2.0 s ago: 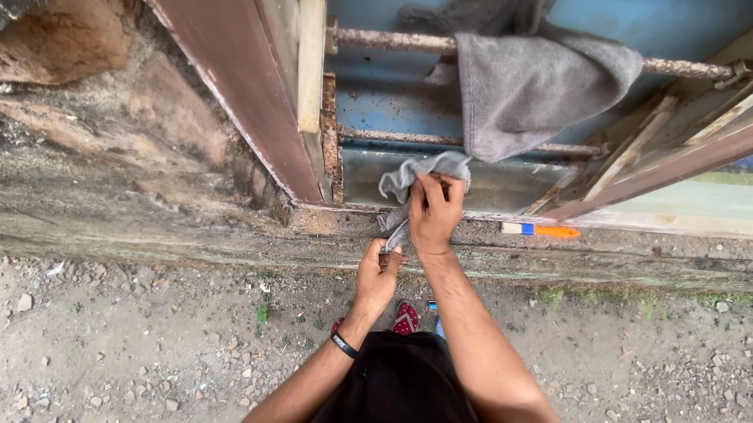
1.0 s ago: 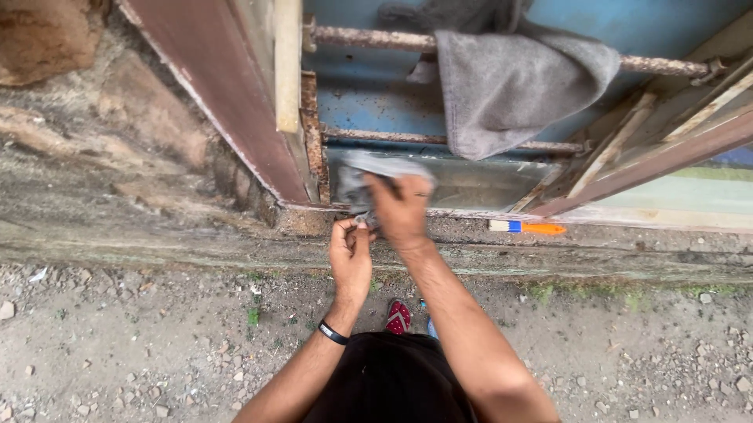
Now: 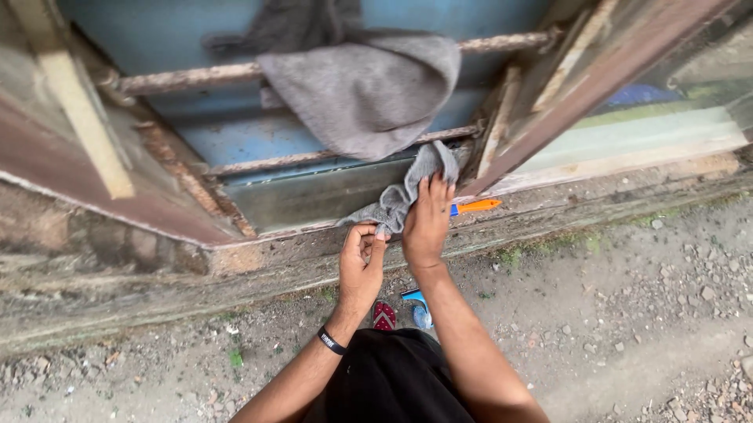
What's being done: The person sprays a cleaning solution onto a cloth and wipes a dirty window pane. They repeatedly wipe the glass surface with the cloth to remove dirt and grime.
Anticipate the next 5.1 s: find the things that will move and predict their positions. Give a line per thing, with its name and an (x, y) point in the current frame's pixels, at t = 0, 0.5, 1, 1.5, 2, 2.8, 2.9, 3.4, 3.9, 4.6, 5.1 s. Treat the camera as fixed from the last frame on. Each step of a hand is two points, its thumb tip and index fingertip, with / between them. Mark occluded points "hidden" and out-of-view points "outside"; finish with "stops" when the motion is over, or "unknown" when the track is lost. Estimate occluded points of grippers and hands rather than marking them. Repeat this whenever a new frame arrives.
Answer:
light grey cleaning cloth: (409, 190) (422, 192) (412, 210) (415, 215) (420, 217) (338, 223) (294, 225) (253, 239) (268, 217) (258, 214) (244, 218)
left hand: (383, 237)/(380, 233) (388, 235)/(385, 232) (385, 240)/(384, 236) (382, 239)/(379, 238) (384, 244)/(381, 243) (314, 264)/(311, 262) (297, 266)/(291, 259) (261, 280)/(258, 270) (264, 268)/(264, 259) (279, 255)/(276, 245) (276, 255)/(282, 245)
right hand: (418, 198)/(424, 176) (417, 196)/(436, 176) (410, 222)/(421, 197) (422, 217)/(429, 207) (430, 216)/(436, 207) (337, 228)/(336, 215) (302, 234)/(291, 223) (255, 247)/(243, 241) (271, 218)/(264, 212) (263, 210)/(252, 199) (243, 213)/(237, 210)

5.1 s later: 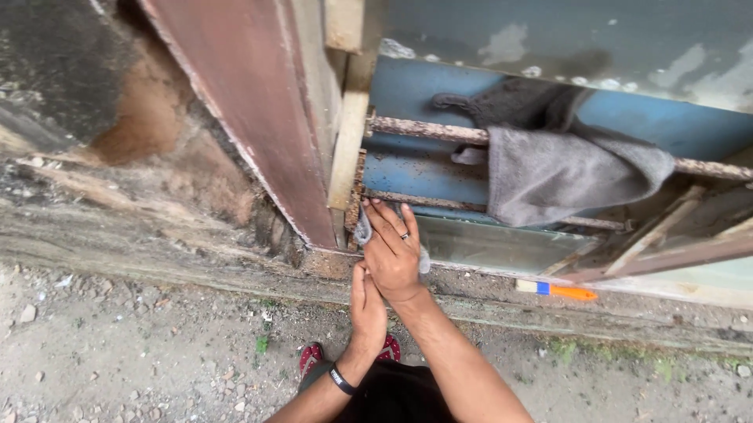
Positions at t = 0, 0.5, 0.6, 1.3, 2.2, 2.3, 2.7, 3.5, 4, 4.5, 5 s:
light grey cleaning cloth: (374, 233) (451, 246) (460, 243) (538, 259) (494, 251) (501, 259) (491, 271) (374, 259) (384, 257) (418, 250) (514, 247)
left hand: (377, 271)/(384, 263) (410, 270)/(411, 261) (420, 270)/(423, 263) (467, 273)/(473, 268) (455, 270)/(459, 264) (452, 269)/(456, 265) (455, 280)/(462, 272) (369, 282)/(377, 285) (376, 280)/(388, 279) (397, 285)/(401, 288) (417, 284)/(422, 288)
right hand: (374, 229)/(371, 224) (465, 238)/(463, 219) (478, 246)/(480, 224) (539, 259)/(552, 247) (505, 261)/(517, 246) (515, 261)/(524, 254) (518, 272)/(523, 269) (378, 257)/(373, 245) (385, 258)/(380, 246) (443, 247)/(441, 240) (529, 237)/(547, 221)

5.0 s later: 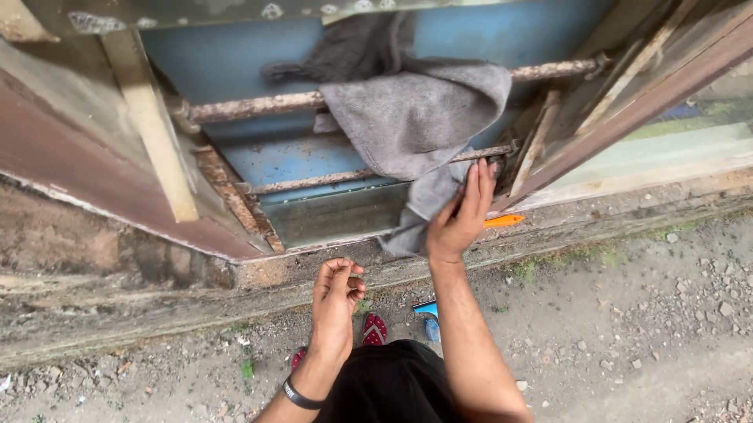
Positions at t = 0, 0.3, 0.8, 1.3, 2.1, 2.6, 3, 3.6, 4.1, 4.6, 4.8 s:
light grey cleaning cloth: (428, 202) (421, 201) (421, 220) (412, 229) (290, 250) (315, 238) (343, 219) (326, 229) (310, 216) (296, 231) (303, 220)
left hand: (348, 266)/(354, 268) (353, 261)/(360, 263) (357, 264)/(363, 265) (346, 256)/(350, 257) (294, 271)/(305, 266) (282, 280)/(294, 271) (290, 276)/(302, 267) (288, 274)/(301, 267) (281, 273)/(293, 266) (285, 276)/(294, 270) (296, 276)/(305, 270)
right hand: (439, 189)/(450, 169) (428, 199)/(449, 174) (423, 218)/(456, 200) (435, 219)/(440, 214) (292, 242)/(284, 238) (342, 225)/(339, 226) (298, 213)/(286, 203) (326, 200)/(319, 198) (286, 229)/(281, 222) (289, 237)/(282, 231) (312, 205)/(303, 202)

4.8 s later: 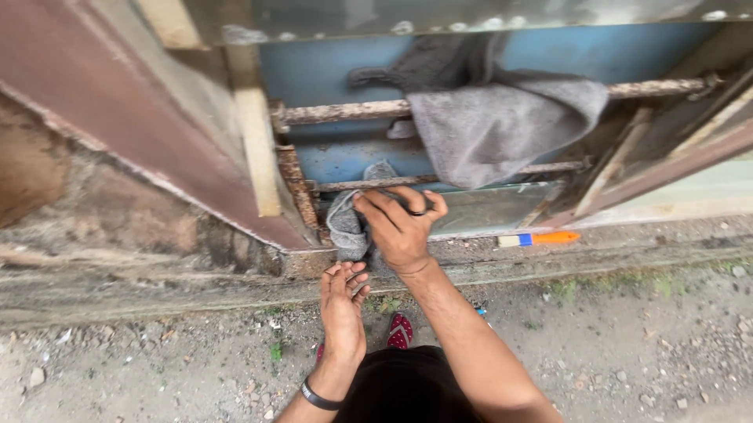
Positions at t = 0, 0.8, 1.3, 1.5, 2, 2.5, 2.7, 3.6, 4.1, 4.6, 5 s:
light grey cleaning cloth: (355, 217) (489, 215) (479, 239) (472, 219) (510, 251) outside outside outside outside outside outside
left hand: (339, 269)/(347, 264) (389, 266)/(397, 264) (435, 246)/(441, 238) (443, 248)/(444, 235) (483, 262)/(476, 250) outside outside (657, 180)/(685, 151) (532, 218)/(522, 204) (516, 242)/(519, 173) (536, 241)/(523, 140)
right hand: (365, 204)/(357, 200) (502, 217)/(519, 205) (490, 230)/(508, 218) (474, 227)/(486, 219) (527, 251)/(542, 239) outside outside outside outside unknown

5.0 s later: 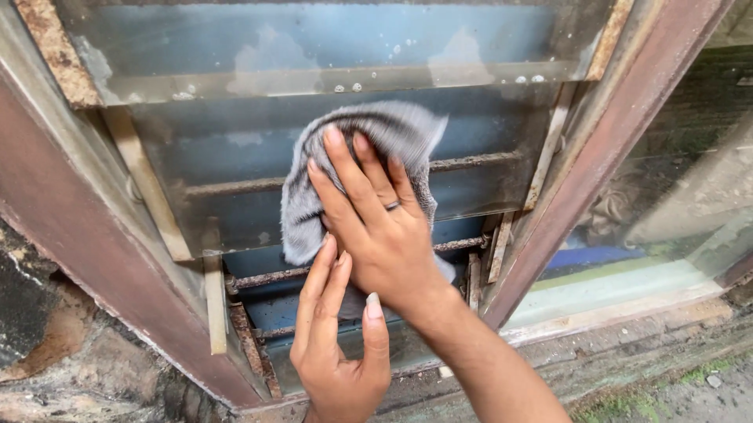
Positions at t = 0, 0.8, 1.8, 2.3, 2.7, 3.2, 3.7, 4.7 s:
light grey cleaning cloth: (359, 176) (523, 136) (439, 168) (346, 213) (475, 222) (398, 245) (313, 225) (197, 217)
left hand: (369, 299)/(342, 256) (416, 299)/(397, 256) (389, 304)/(369, 275) (338, 316)/(302, 296) (350, 314)/(318, 296) (357, 311)/(331, 296) (312, 331)/(282, 313) (260, 371)/(227, 336)
right hand: (352, 202)/(348, 148) (483, 167)/(527, 110) (393, 180)/(414, 122) (321, 231)/(310, 203) (450, 216)/(449, 204) (406, 241)/(415, 229) (297, 236)/(281, 217) (201, 226)/(142, 172)

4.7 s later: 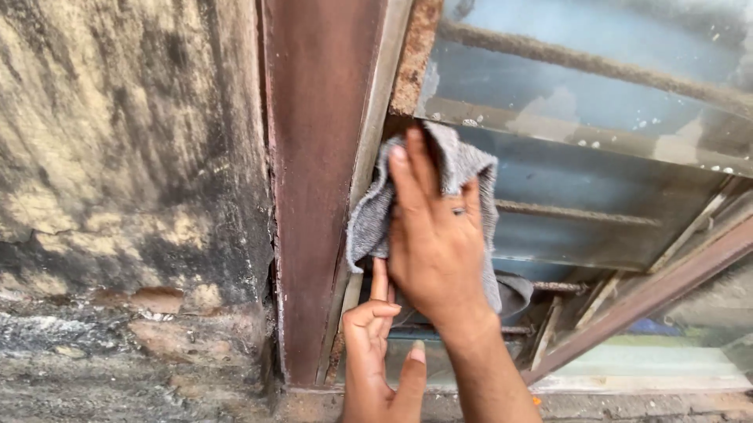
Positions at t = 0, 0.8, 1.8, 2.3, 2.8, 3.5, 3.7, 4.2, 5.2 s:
light grey cleaning cloth: (424, 200) (456, 203) (439, 195) (458, 199) (455, 224) (579, 224) (500, 210) (640, 230) (631, 257)
left hand: (412, 349)/(395, 309) (398, 360)/(376, 297) (379, 353)/(364, 289) (324, 304)/(345, 271) (396, 416)/(363, 284) (452, 390)/(391, 272) (455, 389)/(392, 278) (521, 368)/(459, 277) (416, 291)/(417, 243)
right hand: (408, 207)/(407, 150) (419, 196)/(429, 140) (409, 207)/(408, 155) (423, 192)/(438, 137) (398, 228)/(416, 164) (528, 212)/(632, 170) (458, 208)/(508, 145) (596, 213)/(670, 163) (588, 255)/(632, 230)

